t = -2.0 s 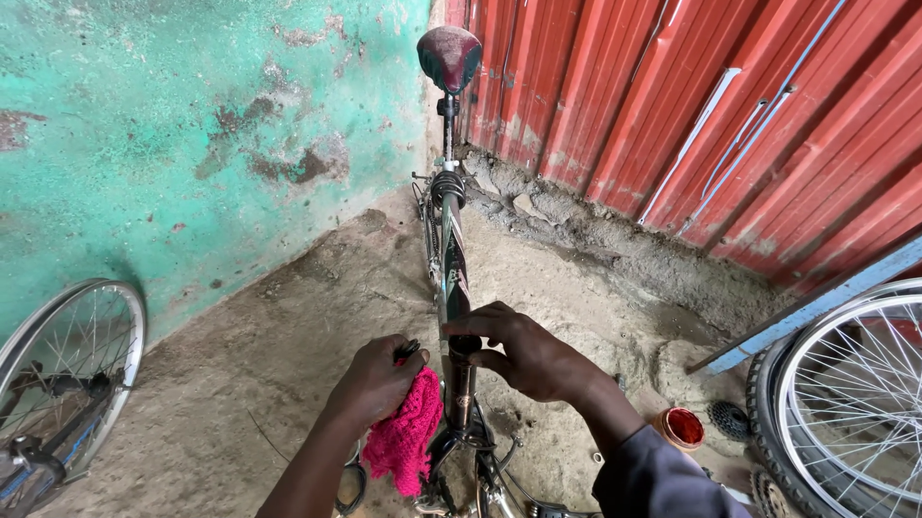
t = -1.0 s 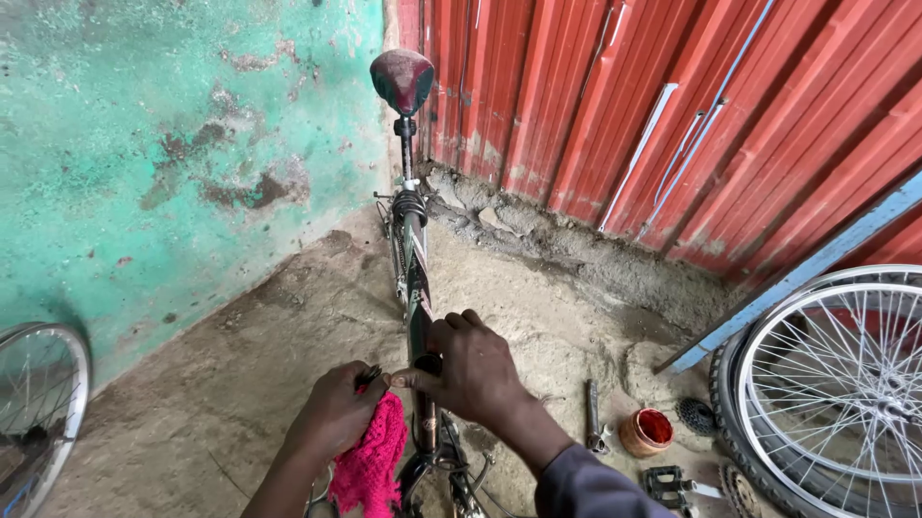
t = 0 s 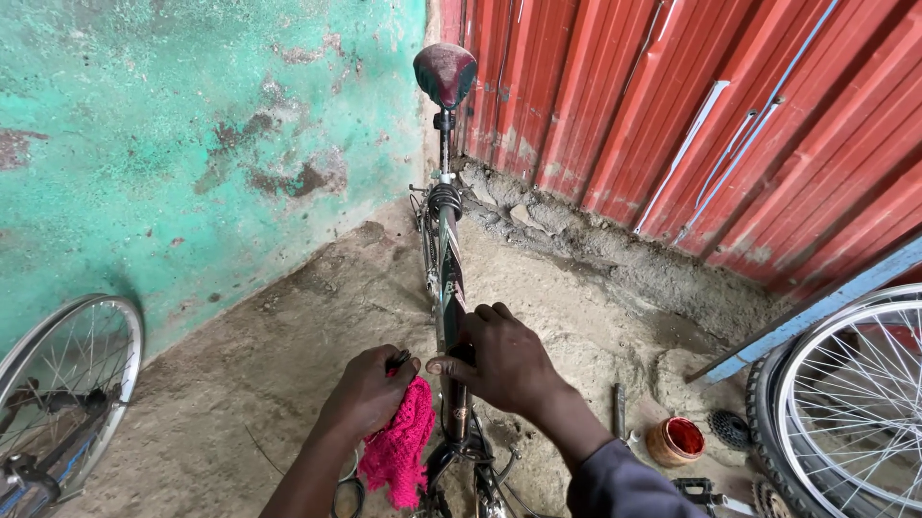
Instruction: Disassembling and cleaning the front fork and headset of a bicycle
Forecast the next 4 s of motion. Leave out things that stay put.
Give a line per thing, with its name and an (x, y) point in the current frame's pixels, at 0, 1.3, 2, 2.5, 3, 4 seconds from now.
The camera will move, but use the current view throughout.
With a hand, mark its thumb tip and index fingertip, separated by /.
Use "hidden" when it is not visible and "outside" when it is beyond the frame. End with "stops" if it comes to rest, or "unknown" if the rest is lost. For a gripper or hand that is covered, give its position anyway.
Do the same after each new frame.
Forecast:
pink knitted cloth: (399, 443) (419, 479) (437, 476) stops
left hand: (417, 359)/(397, 383) (479, 418)/(439, 415) (492, 377)/(451, 410) (481, 385)/(455, 414) (476, 388)/(455, 404) (475, 384)/(456, 418)
right hand: (432, 365)/(461, 340) (454, 369)/(442, 349) (452, 372)/(450, 348) (463, 337)/(496, 332) (429, 372)/(472, 352) (471, 373)/(440, 344)

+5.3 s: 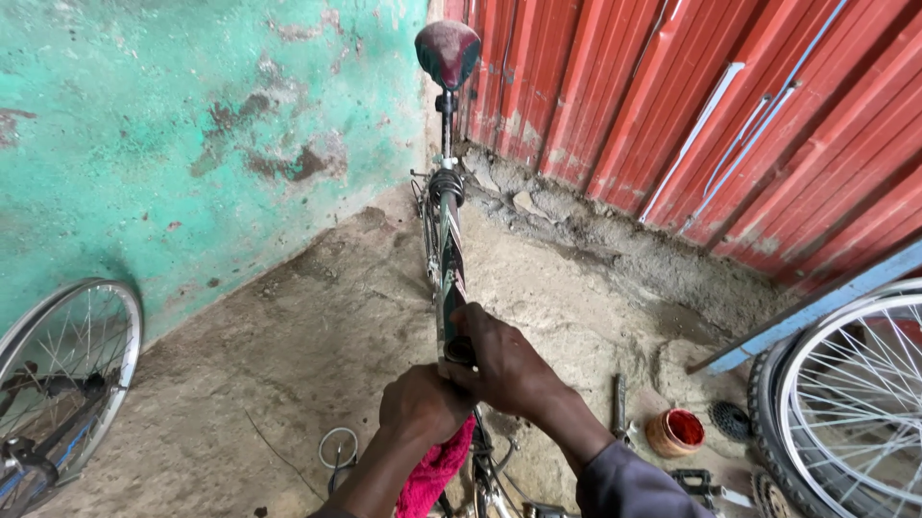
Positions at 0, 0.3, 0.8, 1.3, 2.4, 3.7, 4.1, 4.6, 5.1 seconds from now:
left hand: (468, 386)/(452, 409) (487, 380)/(458, 408) (490, 386)/(460, 412) (483, 381)/(459, 409) (480, 380)/(458, 406) (478, 377)/(461, 404) (470, 381)/(457, 407) (474, 392)/(465, 407) (487, 369)/(448, 410)
right hand: (443, 369)/(455, 327) (450, 373)/(450, 331) (450, 376)/(451, 329) (494, 353)/(482, 329) (449, 377)/(457, 340) (459, 361)/(438, 350) (444, 353)/(454, 319) (454, 375)/(444, 326) (437, 374)/(462, 341)

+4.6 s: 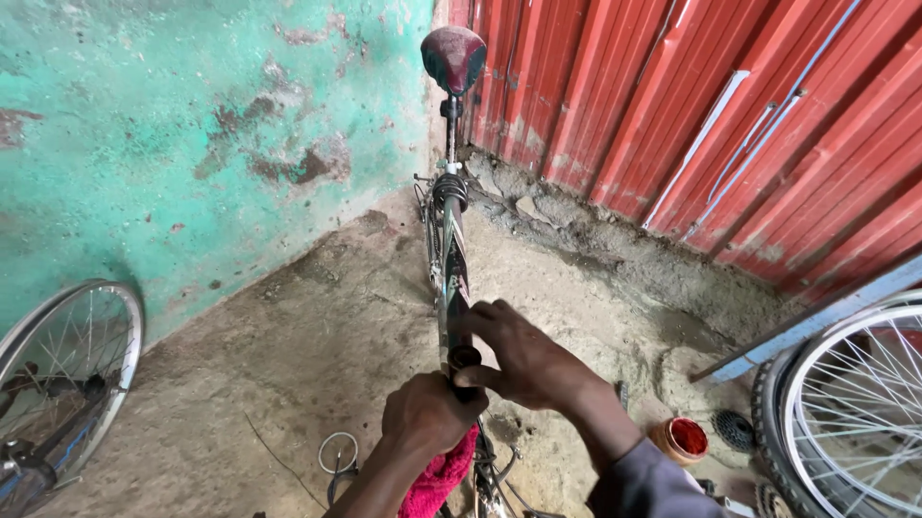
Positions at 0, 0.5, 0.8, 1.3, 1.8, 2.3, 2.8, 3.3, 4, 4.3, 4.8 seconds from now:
left hand: (476, 398)/(467, 414) (490, 376)/(450, 417) (492, 385)/(449, 421) (476, 380)/(451, 415) (488, 379)/(448, 417) (467, 384)/(449, 410) (461, 393)/(446, 410) (466, 394)/(444, 409) (475, 389)/(458, 411) (483, 382)/(452, 415) (475, 388)/(458, 415)
right hand: (457, 382)/(448, 332) (441, 380)/(466, 347) (449, 370)/(448, 354) (467, 373)/(439, 358) (446, 380)/(442, 326) (427, 345)/(482, 345) (419, 352)/(462, 312) (421, 360)/(469, 331) (464, 374)/(440, 340) (442, 377)/(465, 352) (452, 379)/(444, 353)

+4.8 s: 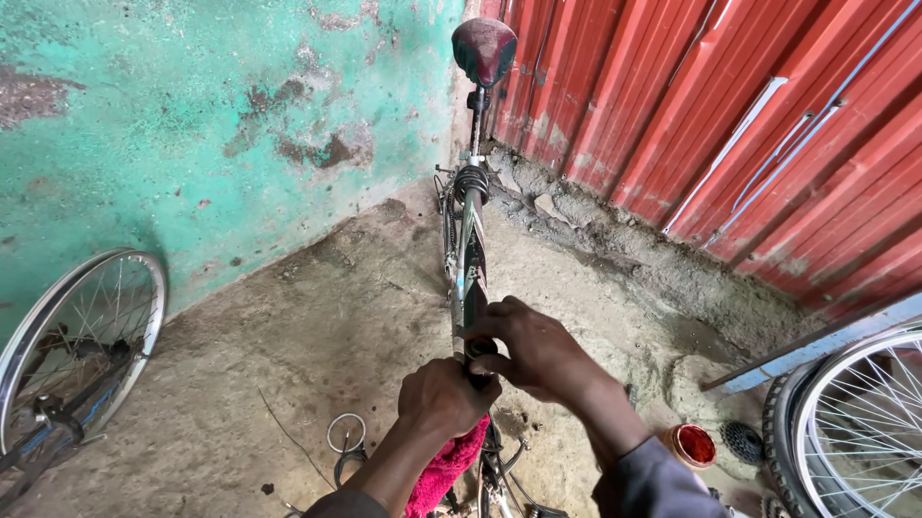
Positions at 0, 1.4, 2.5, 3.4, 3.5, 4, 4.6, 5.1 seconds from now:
right hand: (470, 368)/(464, 343) (446, 357)/(494, 338) (450, 361)/(490, 331) (457, 359)/(496, 343) (447, 356)/(495, 343) (447, 374)/(484, 345) (478, 378)/(454, 337) (479, 372)/(455, 351)

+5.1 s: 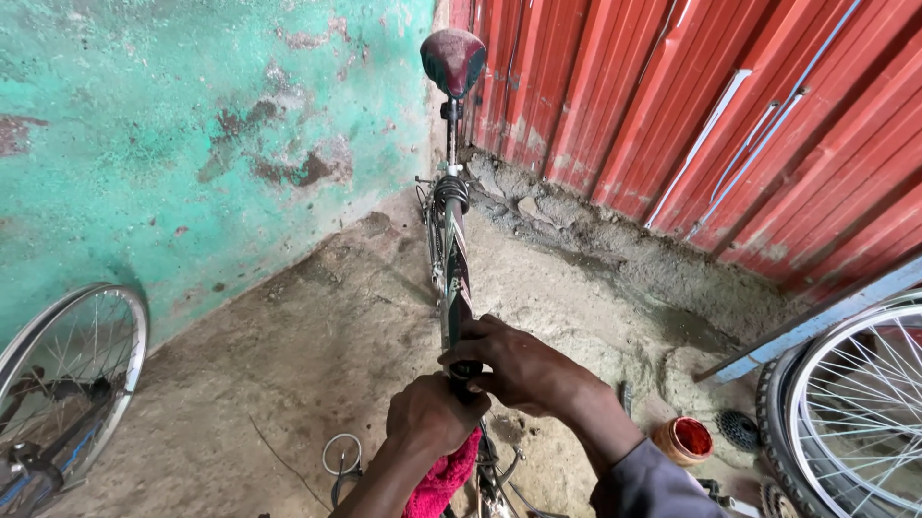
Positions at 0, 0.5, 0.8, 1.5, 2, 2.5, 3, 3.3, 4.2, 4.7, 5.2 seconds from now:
pink knitted cloth: (444, 476) (443, 479) (439, 477) (432, 486) (424, 501) outside outside outside outside (412, 503) (424, 500)
left hand: (479, 395)/(461, 411) (476, 396)/(466, 416) (492, 391)/(466, 420) (490, 411)/(474, 383) (475, 468)/(439, 446) (478, 465)/(445, 457) (483, 459)/(453, 466) (475, 458)/(461, 451) (483, 460)/(459, 461) (456, 485)/(408, 460) (431, 409)/(415, 424)
right hand: (467, 384)/(441, 365) (466, 376)/(447, 368) (456, 382)/(471, 362) (426, 377)/(419, 363) (421, 378)/(420, 353) (426, 392)/(413, 362) (436, 341)/(424, 321) (455, 376)/(437, 348) (445, 356)/(447, 373) (429, 377)/(443, 332) (454, 352)/(447, 338)

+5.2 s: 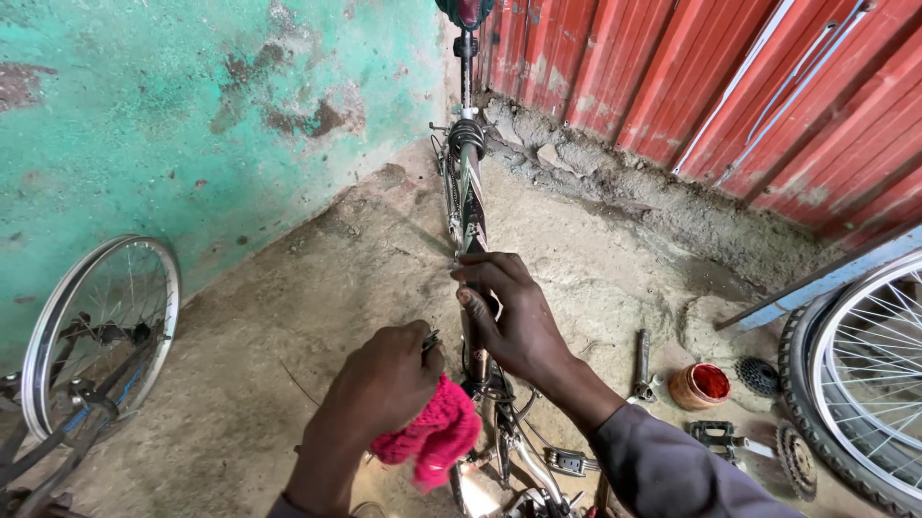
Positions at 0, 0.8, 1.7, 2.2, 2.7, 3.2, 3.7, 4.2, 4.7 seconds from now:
pink knitted cloth: (434, 432) (470, 379) (468, 366) (475, 385) (455, 326) (432, 366) (457, 351) (449, 359) (464, 388)
thin metal washer ring: (432, 340) (460, 282) (461, 270) (473, 273) (392, 249) (340, 239) (405, 256) (378, 246) (387, 240)
dark headset locknut: (428, 345) (467, 286) (510, 281) hidden hidden hidden hidden hidden hidden
left hand: (439, 348)/(424, 363) (440, 279)/(463, 310) (453, 270)/(489, 294) (465, 282)/(478, 305) (385, 257)/(403, 282) (324, 244)/(358, 262) (399, 256)/(413, 290) (372, 245)/(394, 274) (375, 242)/(399, 274)
right hand: (459, 292)/(453, 280) (471, 292)/(463, 282) (518, 271)/(500, 262) (482, 276)/(485, 289) (488, 292)/(488, 311) (454, 323)/(462, 321) (470, 292)/(448, 292) (525, 293)/(516, 303) (466, 409)/(468, 414)

